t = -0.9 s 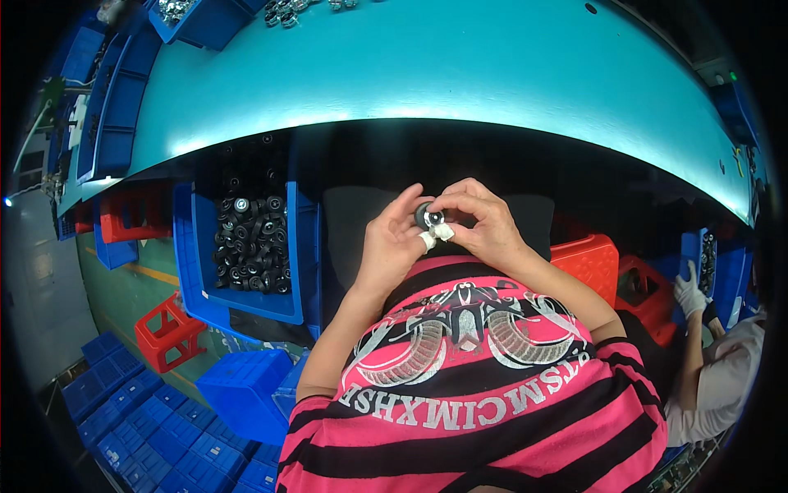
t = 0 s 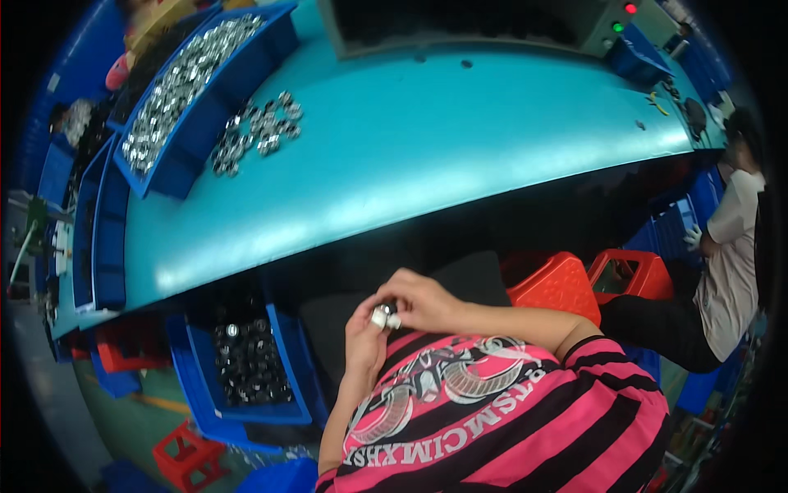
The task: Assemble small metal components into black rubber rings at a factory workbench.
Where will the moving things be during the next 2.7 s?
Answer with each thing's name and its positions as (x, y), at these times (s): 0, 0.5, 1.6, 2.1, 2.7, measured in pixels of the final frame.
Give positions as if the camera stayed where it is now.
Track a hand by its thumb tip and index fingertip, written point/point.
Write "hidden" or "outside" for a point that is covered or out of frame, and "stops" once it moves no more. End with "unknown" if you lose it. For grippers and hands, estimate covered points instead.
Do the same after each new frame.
left hand: (383, 306)/(383, 291) (375, 310)/(371, 296) (385, 317)/(379, 291) stops

